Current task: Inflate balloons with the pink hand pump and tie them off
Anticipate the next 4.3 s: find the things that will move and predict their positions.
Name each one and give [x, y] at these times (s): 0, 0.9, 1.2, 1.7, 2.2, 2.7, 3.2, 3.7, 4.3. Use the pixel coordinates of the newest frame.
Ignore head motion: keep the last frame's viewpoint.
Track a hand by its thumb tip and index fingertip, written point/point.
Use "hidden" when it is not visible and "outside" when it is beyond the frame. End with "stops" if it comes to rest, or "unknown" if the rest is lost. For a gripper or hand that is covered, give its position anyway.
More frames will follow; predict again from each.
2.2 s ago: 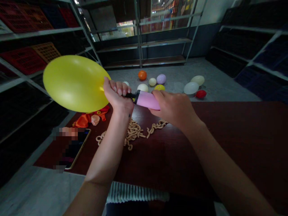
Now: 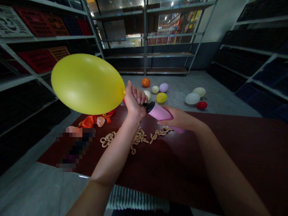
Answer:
yellow balloon with cartoon print: [87, 84] [57, 101] [65, 94] [90, 81] [84, 86] [67, 84] [45, 95] [97, 76] [89, 80]
pink hand pump: [159, 112] [162, 104] [160, 103] [154, 107] [157, 110] [160, 107] [160, 106] [156, 109] [156, 110]
left hand: [128, 79]/[133, 96] [93, 79]/[102, 92] [97, 80]/[105, 92] [122, 83]/[128, 95] [124, 81]/[130, 96] [98, 80]/[107, 92] [84, 77]/[98, 91] [127, 85]/[133, 98] [116, 85]/[122, 96]
right hand: [158, 120]/[156, 112] [167, 110]/[170, 102] [167, 110]/[171, 102] [158, 114]/[162, 107] [156, 118]/[159, 106] [162, 116]/[166, 106] [162, 112]/[167, 103] [157, 116]/[163, 109] [158, 117]/[159, 111]

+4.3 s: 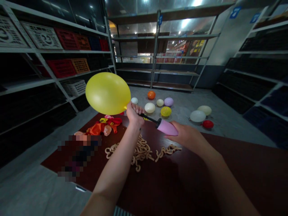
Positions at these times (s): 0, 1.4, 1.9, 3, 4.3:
yellow balloon with cartoon print: [108, 93] [114, 99] [97, 96] [102, 87] [84, 102]
pink hand pump: [165, 127] [165, 127] [164, 126] [167, 126] [175, 121]
left hand: [129, 99]/[134, 110] [138, 99]/[145, 110] [124, 94]/[129, 106] [134, 95]/[139, 109] [111, 93]/[115, 103]
right hand: [166, 135]/[167, 128] [165, 134]/[172, 127] [165, 135]/[169, 124] [166, 133]/[172, 123] [176, 129]/[178, 114]

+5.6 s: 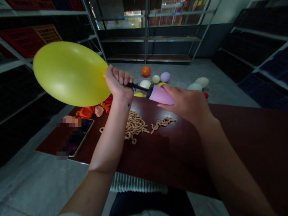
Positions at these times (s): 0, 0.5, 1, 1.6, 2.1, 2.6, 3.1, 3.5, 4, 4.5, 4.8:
yellow balloon with cartoon print: [72, 73] [36, 67] [45, 89] [66, 43] [66, 68] [52, 81] [45, 29] [62, 63] [44, 49] [76, 92] [99, 72]
pink hand pump: [159, 94] [167, 93] [168, 92] [156, 97] [162, 96] [164, 96] [159, 97] [155, 97] [164, 95] [165, 97] [161, 101]
left hand: [107, 63]/[115, 77] [78, 59]/[82, 75] [82, 59]/[89, 76] [119, 66]/[126, 81] [104, 66]/[110, 80] [87, 64]/[95, 78] [122, 63]/[126, 83] [117, 64]/[121, 80] [102, 68]/[104, 80] [111, 74]/[115, 84] [132, 78]/[135, 90]
right hand: [160, 104]/[163, 87] [168, 101]/[172, 82] [167, 101]/[171, 84] [156, 106]/[160, 91] [164, 104]/[165, 89] [165, 104]/[168, 90] [156, 106]/[161, 92] [156, 105]/[158, 90] [168, 104]/[168, 86] [167, 103]/[168, 90] [160, 106]/[159, 98]

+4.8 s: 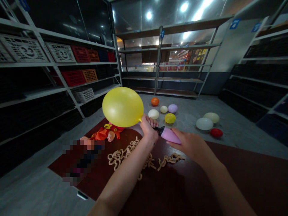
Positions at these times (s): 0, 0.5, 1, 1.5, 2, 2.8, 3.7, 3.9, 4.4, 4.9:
yellow balloon with cartoon print: [123, 107] [114, 117] [102, 111] [100, 110] [118, 105] [95, 107] [118, 105] [115, 108] [84, 107] [100, 117]
pink hand pump: [169, 135] [166, 134] [170, 134] [170, 133] [165, 130] [175, 131] [167, 133] [166, 133] [172, 132] [174, 131]
left hand: [146, 113]/[148, 122] [140, 111]/[140, 119] [124, 108]/[124, 115] [134, 106]/[136, 116] [138, 106]/[142, 117] [120, 102]/[125, 111] [140, 106]/[144, 118] [137, 106]/[140, 117] [120, 104]/[123, 113] [127, 105]/[131, 116]
right hand: [169, 140]/[168, 131] [166, 141]/[167, 129] [172, 140]/[172, 129] [169, 139]/[174, 129] [167, 137]/[170, 126] [179, 138]/[182, 131] [167, 140]/[172, 133] [167, 140]/[171, 131] [176, 137]/[178, 128] [178, 137]/[179, 129]

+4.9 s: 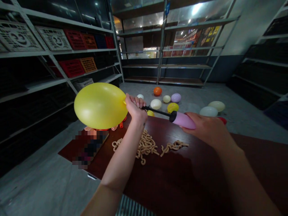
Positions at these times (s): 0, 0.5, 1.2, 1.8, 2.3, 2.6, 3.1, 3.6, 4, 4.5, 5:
yellow balloon with cartoon print: [100, 106] [117, 87] [90, 97] [95, 102] [113, 82] [116, 95] [79, 89] [101, 105] [125, 90] [106, 98] [86, 93]
pink hand pump: [180, 119] [169, 120] [177, 118] [177, 118] [167, 118] [166, 117] [178, 117] [181, 120] [171, 123] [172, 122] [179, 121]
left hand: [129, 93]/[133, 104] [144, 94]/[149, 108] [126, 90]/[130, 102] [124, 90]/[130, 101] [143, 94]/[147, 107] [139, 92]/[142, 104] [118, 89]/[121, 99] [129, 91]/[134, 102] [149, 98]/[149, 110] [137, 93]/[138, 104] [118, 90]/[120, 100]
right hand: [183, 124]/[184, 117] [173, 127]/[177, 120] [178, 127]/[181, 114] [179, 125]/[182, 115] [174, 128]/[178, 118] [173, 127]/[176, 117] [178, 128]/[180, 115] [181, 127]/[186, 118] [174, 128]/[176, 124] [174, 130]/[173, 120] [178, 128]/[179, 118]

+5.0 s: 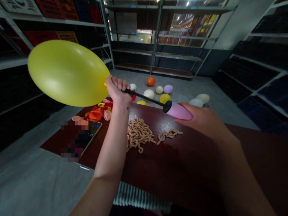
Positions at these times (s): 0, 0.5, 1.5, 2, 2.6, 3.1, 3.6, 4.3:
yellow balloon with cartoon print: [69, 73] [96, 73] [98, 73] [166, 84] [194, 93] [168, 100] [174, 88] [168, 95]
pink hand pump: [175, 110] [172, 110] [169, 145] [173, 144] stops
left hand: [111, 74]/[115, 86] [138, 77]/[145, 92] [141, 82]/[143, 95] [168, 111]/[167, 117] [168, 117]/[165, 119] [168, 129]/[164, 127] [142, 111]/[142, 111] [144, 114]/[143, 116]
right hand: [176, 118]/[177, 107] [174, 118]/[179, 109] [174, 149]/[163, 133] [171, 122]/[164, 113] [175, 119]/[169, 115] [170, 127]/[167, 129] [164, 118]/[162, 118] [163, 119]/[162, 119]

